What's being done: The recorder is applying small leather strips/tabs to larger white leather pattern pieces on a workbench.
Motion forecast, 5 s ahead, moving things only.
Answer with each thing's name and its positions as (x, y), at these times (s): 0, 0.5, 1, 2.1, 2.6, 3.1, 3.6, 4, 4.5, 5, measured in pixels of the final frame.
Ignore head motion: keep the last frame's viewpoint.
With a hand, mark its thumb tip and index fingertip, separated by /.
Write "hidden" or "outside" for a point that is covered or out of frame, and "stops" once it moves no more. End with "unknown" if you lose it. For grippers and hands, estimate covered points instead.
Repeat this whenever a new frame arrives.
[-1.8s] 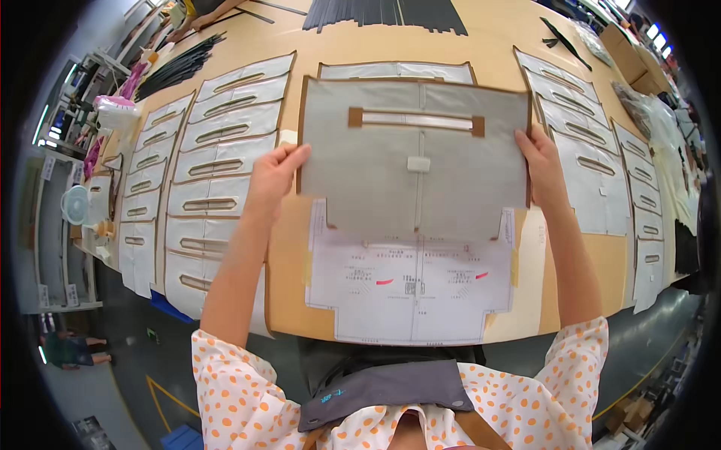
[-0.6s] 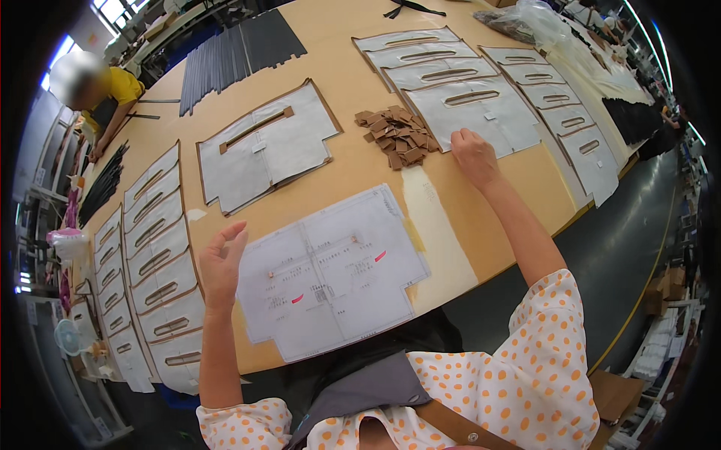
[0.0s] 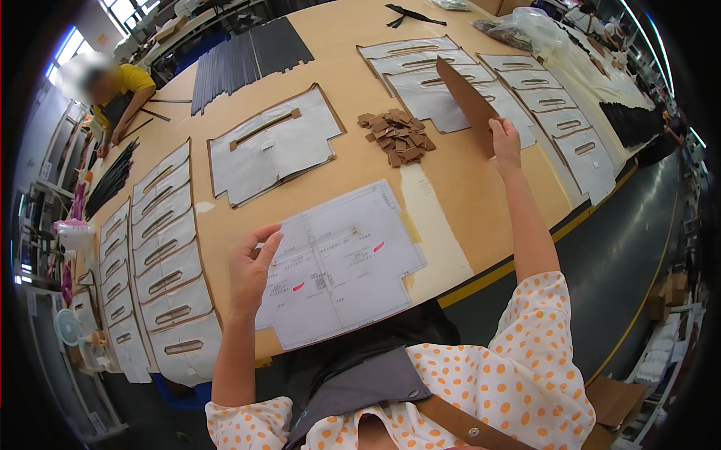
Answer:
white leather panel with brown trim: (471, 103) (403, 269) (418, 266) (326, 270) (332, 270) (323, 272) (321, 271) (322, 271) (322, 271) (320, 266)
left hand: (277, 235)/(279, 228) (319, 246)/(343, 250) (342, 273)/(349, 270) (269, 290)/(271, 271) (271, 291)/(277, 270) (264, 294)/(270, 273) (263, 294)/(271, 273) (263, 294)/(270, 273) (265, 293)/(272, 274) (257, 279)/(244, 263)
right hand: (491, 118)/(489, 122) (358, 323)/(358, 309) (491, 248)/(499, 250) (414, 227)/(418, 229) (416, 229)/(421, 223) (408, 234)/(412, 210) (404, 233)/(401, 209) (388, 243)/(370, 228) (390, 227)/(383, 221) (402, 211)/(400, 203)

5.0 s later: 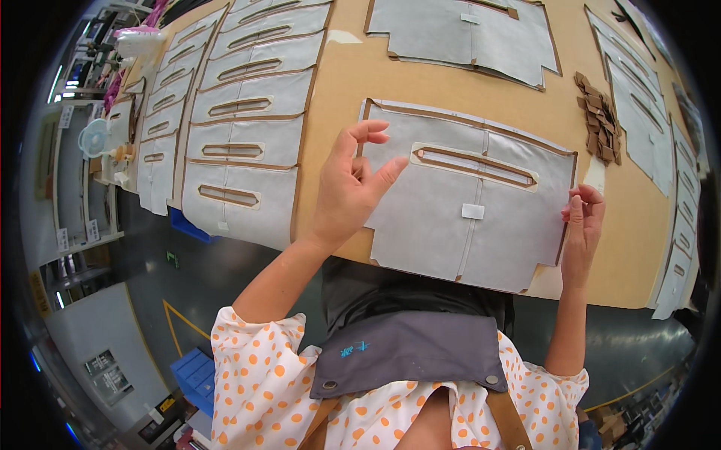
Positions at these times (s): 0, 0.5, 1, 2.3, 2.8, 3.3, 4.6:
small brown leather tab: hidden (471, 229) (561, 205) (529, 187) (529, 186) (529, 185) (522, 183)
left hand: (387, 161)/(379, 130) (478, 182)/(502, 175) (501, 223)/(517, 210) (495, 226)/(515, 209) (498, 225)/(516, 209) (499, 225)/(516, 210) (530, 171)/(523, 153)
right hand: (574, 199)/(572, 188) (476, 242)/(480, 217) (569, 204)/(570, 199) (538, 179)/(543, 186) (538, 177)/(543, 184) (536, 176)/(543, 181) (515, 227)/(527, 189)

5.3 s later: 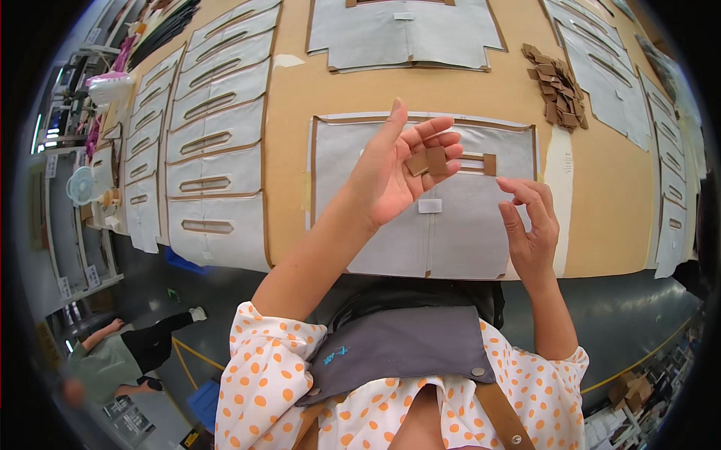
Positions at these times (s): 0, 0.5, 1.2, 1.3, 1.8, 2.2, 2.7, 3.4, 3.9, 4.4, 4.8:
small brown leather tab: (435, 160) (401, 215) (399, 212) (363, 182) (363, 171) (364, 163) stops
left hand: (396, 99)/(447, 125) (388, 176)/(423, 171) (390, 205)/(394, 207) (358, 180)/(358, 180) (352, 176)/(353, 173) (356, 160)/(356, 162) (354, 160)/(355, 162) (356, 159)/(354, 160) (357, 159)/(355, 161) (365, 156)/(350, 150) (354, 166)/(356, 147)
right hand: (499, 203)/(501, 181) (421, 214)/(418, 194) (419, 235)/(415, 228) (403, 224)/(402, 193) (395, 223)/(386, 190) (396, 225)/(386, 191) (394, 223)/(385, 190) (388, 227)/(376, 180) (375, 222)/(368, 171) unknown

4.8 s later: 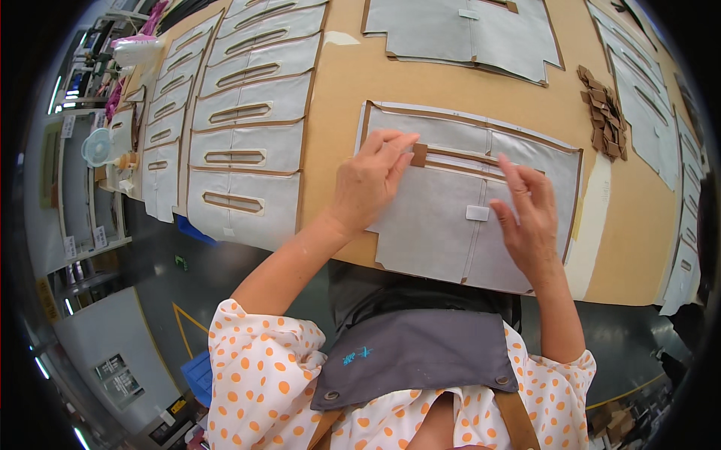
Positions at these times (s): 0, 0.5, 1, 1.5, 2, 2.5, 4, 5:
white leather panel with brown trim: (477, 198) (477, 198) (477, 198) (477, 198) (474, 192) (490, 195) (467, 196) (460, 199)
small brown leather tab: (537, 179) (537, 179) (537, 179) (537, 179) (538, 178) (576, 202) hidden hidden
left hand: (403, 160)/(409, 140) (379, 187)/(409, 150) (386, 188)/(416, 150) (393, 183)/(424, 150) (389, 179)/(423, 146) (378, 139)/(375, 108) (352, 234)/(387, 218) (340, 235)/(365, 226)
right hand: (489, 202)/(502, 158) (524, 212)/(536, 177) (525, 212)/(538, 177) (515, 217)/(529, 178) (578, 153)/(579, 142) (612, 209)/(617, 192) (544, 263)/(531, 240) (548, 265)/(533, 247)

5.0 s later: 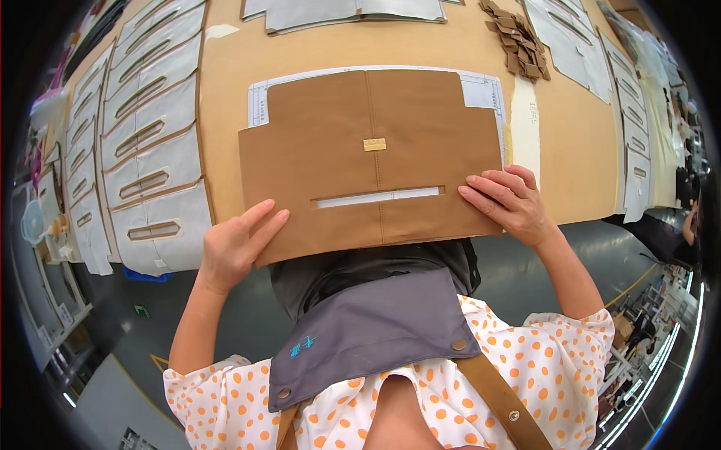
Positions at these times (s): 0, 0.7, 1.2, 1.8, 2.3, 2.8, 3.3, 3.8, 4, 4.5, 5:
white leather panel with brown trim: (375, 159) (375, 160) (372, 161) outside outside stops
left hand: (262, 232)/(282, 214) (266, 231)/(282, 218) (267, 229)/(285, 213) outside outside unknown
right hand: (489, 202)/(467, 187) (485, 201)/(458, 186) (484, 202)/(452, 187) outside outside (530, 47)/(538, 45) (540, 47)/(539, 45) (554, 37)/(555, 36) (545, 43)/(548, 43) (546, 44)/(549, 43) (554, 48)/(556, 45)

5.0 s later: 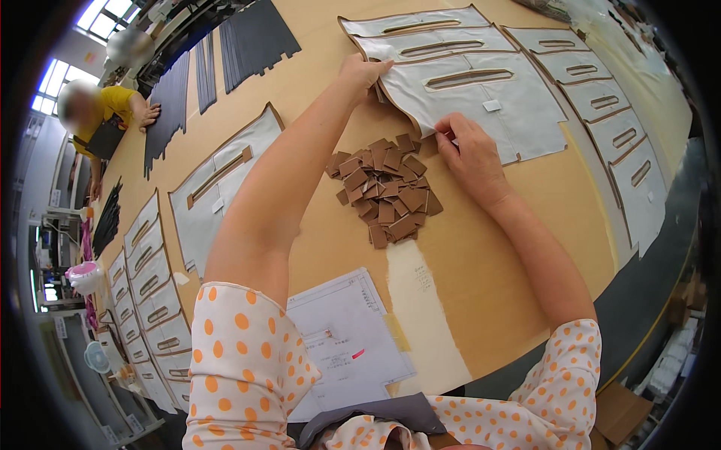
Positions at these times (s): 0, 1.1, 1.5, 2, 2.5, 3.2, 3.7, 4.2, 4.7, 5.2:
white leather panel with brown trim: (482, 101) (564, 244) (622, 234) (306, 378) (303, 379) (283, 376) (288, 370) (290, 369) (291, 369) (283, 373)
white leather panel with brown trim: (443, 48) (523, 149) (528, 176) stops
white leather panel with brown trim: (420, 26) (492, 100) stops
left hand: (392, 59)/(383, 60) (484, 158)/(463, 178) (306, 275)/(323, 259) (238, 363)/(270, 346) (259, 366)/(259, 356) (251, 363)/(231, 348) (263, 363)/(257, 354) stops
right hand: (443, 136)/(443, 129) (548, 266)/(548, 261) (619, 280)/(625, 271) (299, 427)/(289, 419) (412, 318)/(434, 300) (412, 323)/(421, 317) (411, 306)/(416, 285) (414, 309)/(421, 287) (417, 313)/(425, 288) (405, 325)/(411, 299)

